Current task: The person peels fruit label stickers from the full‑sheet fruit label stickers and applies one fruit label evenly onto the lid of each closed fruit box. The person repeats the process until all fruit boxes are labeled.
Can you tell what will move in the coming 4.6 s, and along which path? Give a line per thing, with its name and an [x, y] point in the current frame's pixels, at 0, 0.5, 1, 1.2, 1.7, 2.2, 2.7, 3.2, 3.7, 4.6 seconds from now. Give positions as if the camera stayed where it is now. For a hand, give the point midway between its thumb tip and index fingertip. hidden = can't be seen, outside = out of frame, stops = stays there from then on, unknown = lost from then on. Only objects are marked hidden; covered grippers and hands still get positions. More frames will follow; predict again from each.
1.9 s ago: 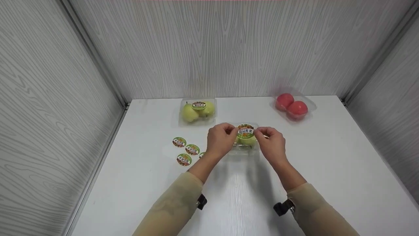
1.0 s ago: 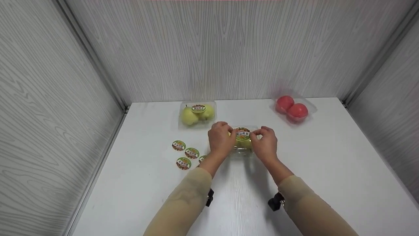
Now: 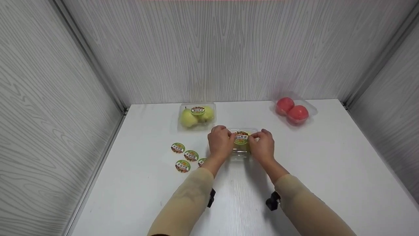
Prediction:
right hand: [248, 135] [248, 135] [248, 136] [248, 136] [248, 136] [248, 136] [249, 127] stops

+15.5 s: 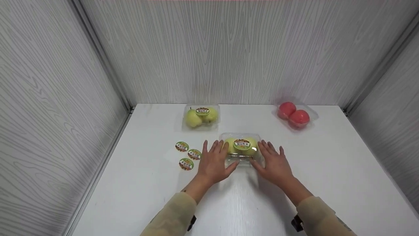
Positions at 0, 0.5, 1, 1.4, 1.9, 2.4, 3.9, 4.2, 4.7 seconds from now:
oval green fruit label sticker: [242, 144] [242, 144] [242, 143] [242, 140] [243, 135] [242, 130] [240, 116] [240, 114] [239, 112]
clear plastic box of green pears: [241, 148] [240, 148] [240, 147] [241, 143] [242, 139] [241, 134] [239, 120] [239, 118] [238, 116]
left hand: [230, 149] [230, 159] [231, 159] [232, 155] unknown
right hand: [252, 149] [253, 158] [253, 159] [253, 155] [253, 151] [252, 145] [249, 128] [249, 126] [248, 124]

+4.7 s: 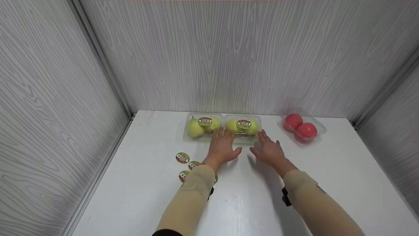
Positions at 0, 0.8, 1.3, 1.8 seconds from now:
right hand: [252, 137] [253, 136] [255, 134] [267, 134]

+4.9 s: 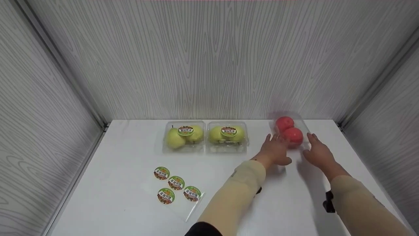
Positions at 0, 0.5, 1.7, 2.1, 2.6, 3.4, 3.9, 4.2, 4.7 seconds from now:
clear plastic box of red fruit: [289, 130] [289, 134] [283, 156] [280, 163] [278, 169] [267, 177] stops
right hand: [304, 139] [304, 143] [299, 168] [296, 176] [295, 182] [291, 182] [286, 192] [278, 196] [277, 195]

